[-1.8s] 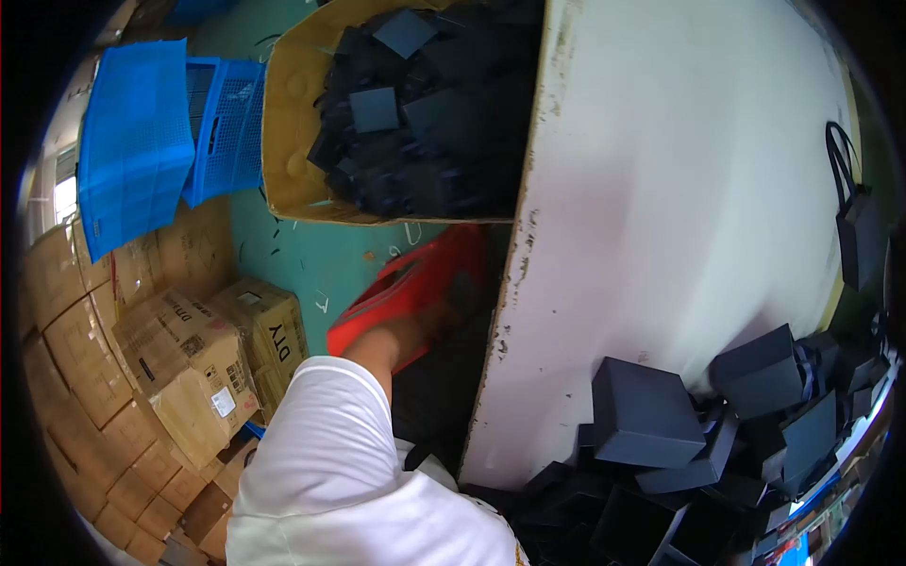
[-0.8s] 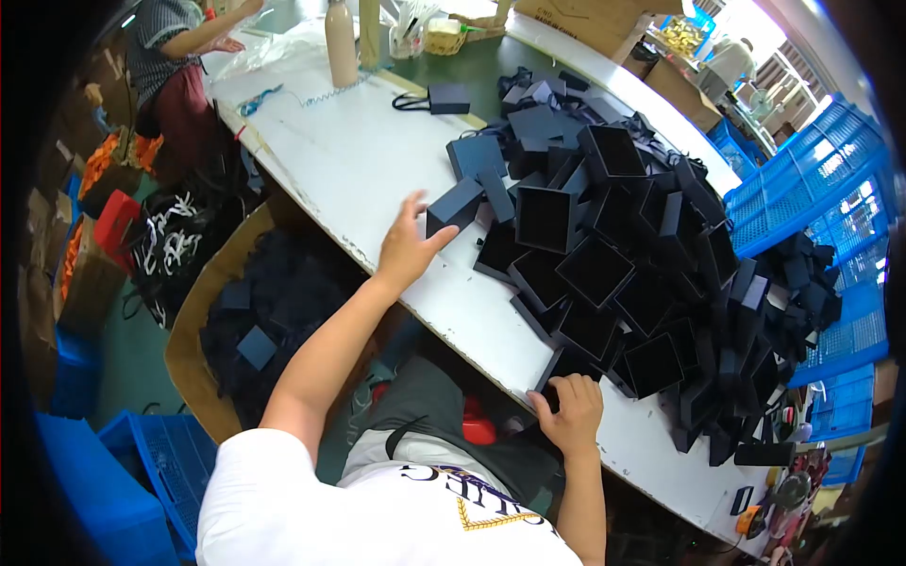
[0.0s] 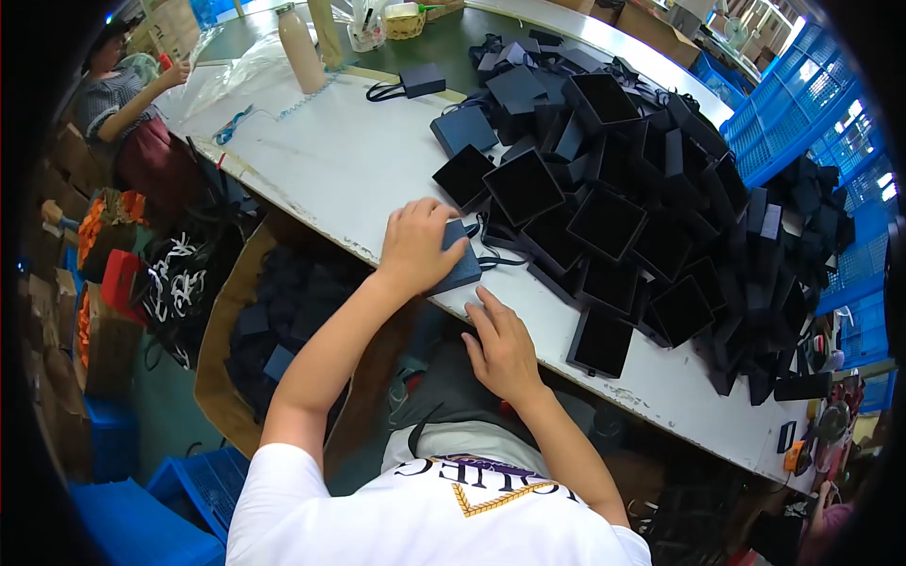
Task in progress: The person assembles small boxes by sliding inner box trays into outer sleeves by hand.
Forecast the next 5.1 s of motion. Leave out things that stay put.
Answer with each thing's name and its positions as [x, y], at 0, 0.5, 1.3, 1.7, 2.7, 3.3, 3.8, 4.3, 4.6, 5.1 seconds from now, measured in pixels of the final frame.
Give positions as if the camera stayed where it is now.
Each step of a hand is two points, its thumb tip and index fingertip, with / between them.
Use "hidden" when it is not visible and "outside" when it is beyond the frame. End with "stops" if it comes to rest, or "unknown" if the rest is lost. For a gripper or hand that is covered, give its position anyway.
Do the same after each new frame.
navy box sleeve with ribbon handles: [453, 259] [440, 259] [402, 256] [389, 254] [375, 268] [384, 272] [410, 288] hidden hidden hidden
black inner box tray: [524, 187] [524, 187] [506, 182] [499, 190] [451, 266] [422, 257] hidden hidden hidden hidden
navy box sleeve with ribbon handles: [463, 130] [463, 130] [463, 130] [463, 130] [463, 130] [463, 130] [463, 130] [463, 130] [462, 134] [394, 226]
black inner box tray: [464, 175] [464, 175] [464, 175] [464, 175] [464, 175] [464, 175] [464, 175] [459, 182] [428, 224] [481, 275]
left hand: [454, 250]/[453, 226] [453, 230]/[448, 230] [400, 290]/[366, 286] [388, 287]/[356, 283] [368, 304]/[335, 287] [376, 302]/[363, 265] [409, 316]/[403, 256] [307, 287]/[278, 251] [450, 124]/[432, 112] [382, 206]/[388, 197]
right hand: [470, 338]/[472, 306] [462, 319]/[461, 293] [531, 159]/[523, 140] [529, 163]/[519, 152] [466, 308]/[472, 236] [441, 299]/[421, 228] [391, 305]/[411, 224] [456, 219]/[457, 210] [432, 273]/[430, 266] [462, 324]/[467, 312]

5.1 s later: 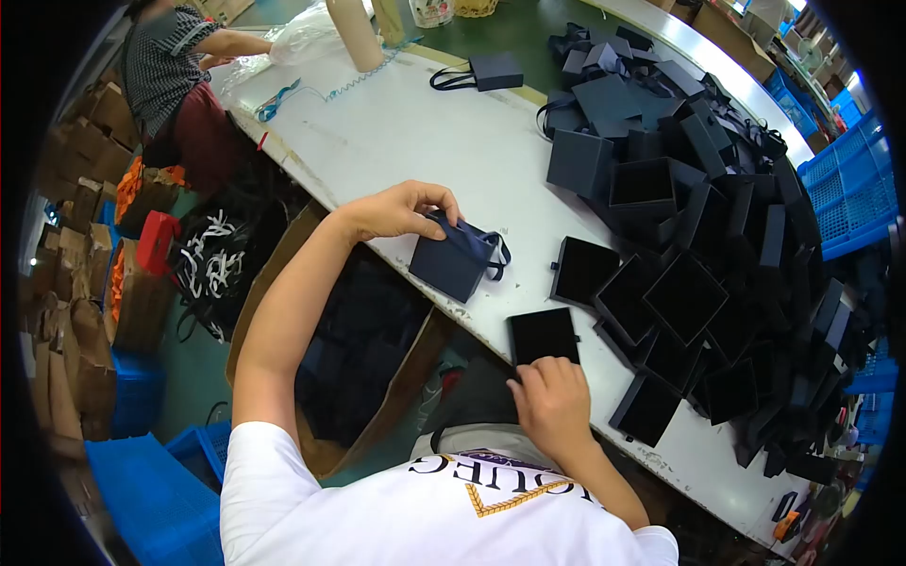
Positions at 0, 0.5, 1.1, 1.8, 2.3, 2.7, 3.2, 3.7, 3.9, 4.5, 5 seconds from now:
navy box sleeve with ribbon handles: [453, 258] [485, 284] [450, 290] [427, 300] [435, 307] [454, 312] [301, 346] hidden hidden hidden hidden
black inner box tray: [544, 337] [556, 343] [551, 352] [482, 272] [487, 308] hidden hidden hidden hidden hidden hidden
black inner box tray: [644, 188] [644, 188] [644, 188] [644, 188] [644, 188] [644, 188] [644, 188] [602, 216] [608, 219] [550, 368] [558, 370]
navy inner box tray with black lining: [580, 163] [580, 163] [580, 163] [580, 163] [580, 163] [580, 163] [580, 163] [573, 158] [569, 165] [458, 242] [573, 257]
left hand: [441, 235]/[449, 226] [475, 317]/[460, 284] [429, 330]/[410, 321] [416, 336]/[396, 321] [414, 344]/[398, 320] [456, 351]/[442, 321] [317, 366]/[275, 323] [573, 191]/[540, 129] [557, 197]/[544, 132] [440, 283]/[452, 200] [552, 234]/[569, 220]
right hand: [515, 385]/[522, 375] [530, 356]/[551, 328] [548, 325]/[557, 276] [490, 306]/[508, 233] [503, 342]/[478, 269] [441, 329]/[484, 246] [554, 329]/[559, 305] [621, 220]/[633, 190] [636, 211]/[640, 197] [581, 356]/[578, 329] [576, 288]/[570, 253]

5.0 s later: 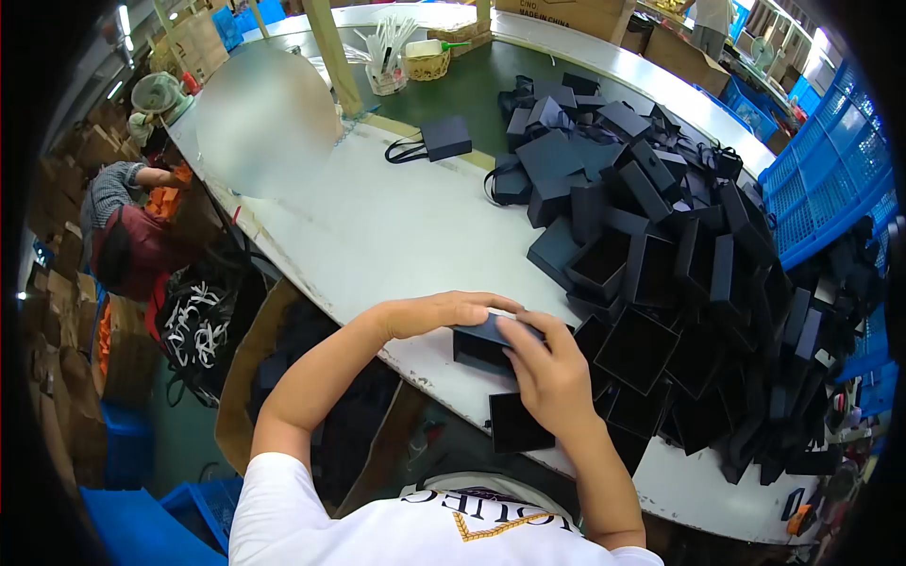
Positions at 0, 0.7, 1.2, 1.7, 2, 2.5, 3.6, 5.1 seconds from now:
navy inner box tray with black lining: [488, 344] [539, 391] [497, 425] [499, 445] [482, 382] [471, 290] [470, 209] [447, 307]
navy box sleeve with ribbon handles: [549, 158] [544, 170] [406, 274] [420, 285] [422, 283] [411, 278] [413, 274] [391, 325]
left hand: [489, 310]/[512, 289] [541, 176]/[516, 159] [409, 287]/[370, 264] [439, 310]/[450, 301] [418, 243]/[418, 238] [387, 260]/[403, 251] [429, 319]/[384, 272] [410, 359]/[361, 277]
right hand: [517, 356]/[506, 327] [571, 387]/[573, 366] [530, 416]/[530, 394] [530, 431]/[525, 411] [514, 365]/[507, 347] [501, 274]/[500, 261] [494, 197]/[503, 185] [448, 278]/[449, 276]

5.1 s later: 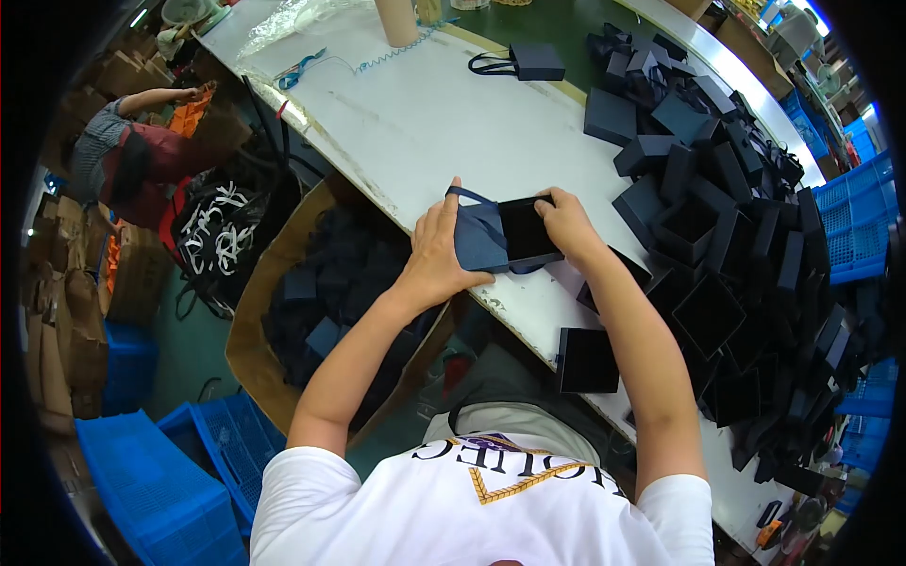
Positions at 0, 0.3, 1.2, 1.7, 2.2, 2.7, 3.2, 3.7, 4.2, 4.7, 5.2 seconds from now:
black inner box tray: [587, 361] [587, 361] [587, 361] [587, 361] [587, 361] [587, 361] [568, 359] [557, 335] [607, 335] [607, 333] [588, 326]
navy inner box tray with black lining: [528, 229] [527, 227] [527, 202] [511, 215] [528, 238] hidden hidden hidden hidden hidden hidden
navy box sleeve with ribbon handles: [480, 236] [470, 238] [453, 220] [450, 219] [471, 243] [497, 270] hidden hidden hidden hidden hidden
navy box sleeve with ribbon handles: [537, 61] [537, 61] [537, 61] [537, 61] [537, 61] [537, 61] [537, 61] [537, 61] [539, 105] [533, 212] [528, 218]
left hand: [486, 278]/[450, 179] [472, 279]/[443, 178] [476, 265]/[394, 172] [472, 261]/[398, 169] [487, 290]/[438, 201] [510, 303]/[464, 223] [313, 325]/[280, 297] [525, 99]/[516, 69] [538, 112]/[533, 110] [545, 247]/[530, 231] [532, 186]/[558, 180]
right hand: [534, 199]/[533, 198] [540, 191]/[538, 187] [559, 177]/[556, 172] [535, 189]/[535, 180] [544, 200]/[541, 198] [529, 215]/[517, 188] [557, 339]/[570, 304] [562, 310]/[575, 281] [563, 310]/[573, 285] [550, 306]/[565, 277] [566, 377]/[582, 352]

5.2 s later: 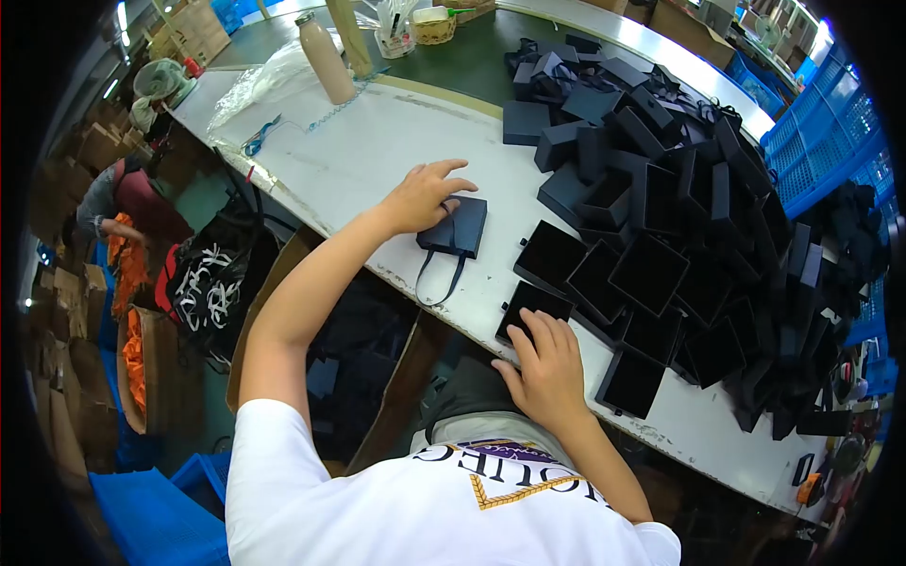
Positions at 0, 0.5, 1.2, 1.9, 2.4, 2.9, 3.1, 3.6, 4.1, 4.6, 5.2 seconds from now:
black inner box tray: [532, 314] [523, 316] [504, 334] [515, 337] [516, 340] [515, 302] [471, 271] [458, 291] hidden hidden hidden
navy box sleeve with ribbon handles: [453, 226] [435, 244] [413, 258] [459, 276] [461, 263] [437, 290] [415, 291] [415, 290] [436, 304] [309, 324] hidden
navy box sleeve with ribbon handles: [561, 144] [561, 144] [561, 144] [561, 144] [561, 144] [561, 144] [561, 144] [561, 144] [561, 144] [551, 149] [458, 276]
left hand: [451, 198]/[471, 187] [407, 246]/[437, 216] [385, 263]/[395, 231] [407, 266]/[395, 225] [502, 314]/[522, 253] [440, 323]/[428, 247] [422, 321]/[401, 248] [411, 318]/[403, 249] [444, 335]/[431, 265] [331, 341]/[290, 301] [441, 273]/[432, 245]
right hand: [506, 359]/[513, 331] [541, 356]/[531, 345] [512, 373]/[498, 322] [499, 363]/[517, 313] [498, 362]/[522, 306] [500, 335]/[534, 257] [469, 306]/[489, 226] [465, 319]/[448, 246] [407, 307]/[435, 228] [558, 145]/[548, 125] [472, 313]/[463, 285]

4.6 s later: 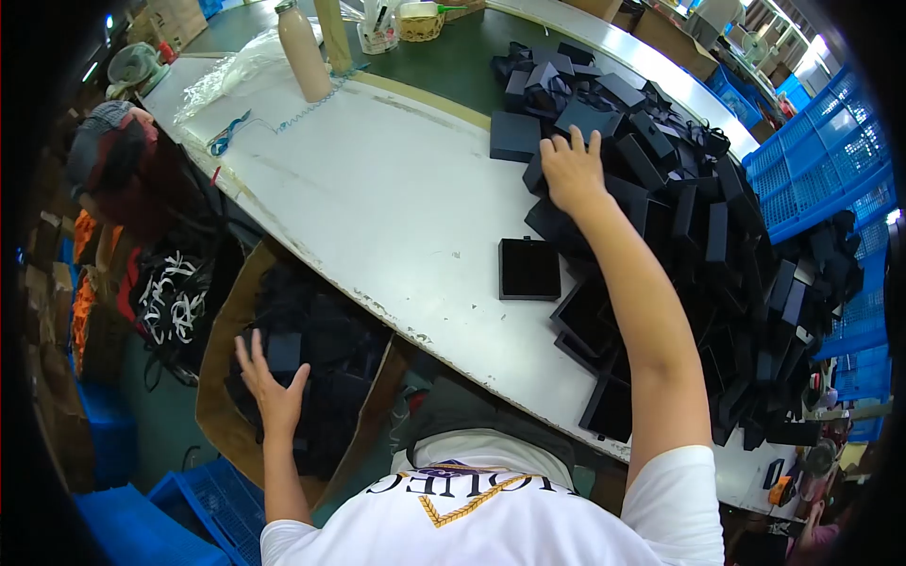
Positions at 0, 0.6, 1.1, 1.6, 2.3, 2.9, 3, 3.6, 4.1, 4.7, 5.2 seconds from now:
navy box sleeve with ribbon handles: [541, 167] [439, 305] [440, 307] [436, 309] [391, 310] [382, 321] [382, 328] [402, 345] [391, 372] [398, 404] [409, 403]
black inner box tray: [529, 269] [529, 269] [529, 269] [514, 267] [450, 230] [440, 298] [442, 310] [468, 332] hidden hidden hidden
left hand: [306, 370]/[261, 328] [426, 305]/[415, 272] [451, 267]/[443, 266] [443, 351]/[413, 344] [387, 349]/[365, 349] [378, 355]/[357, 351] [378, 361]/[358, 355] [393, 381]/[380, 367] [405, 408]/[368, 401] [405, 438]/[376, 428] [412, 437]/[389, 428]
right hand: [552, 166]/[543, 144] [459, 347]/[451, 321] [462, 360]/[450, 331] [507, 295]/[486, 277] [475, 222]/[466, 204] [454, 280]/[434, 265] [456, 286]/[433, 275] [451, 319]/[447, 269] [490, 294]/[452, 260] [509, 312]/[466, 384] [463, 371]/[470, 385]

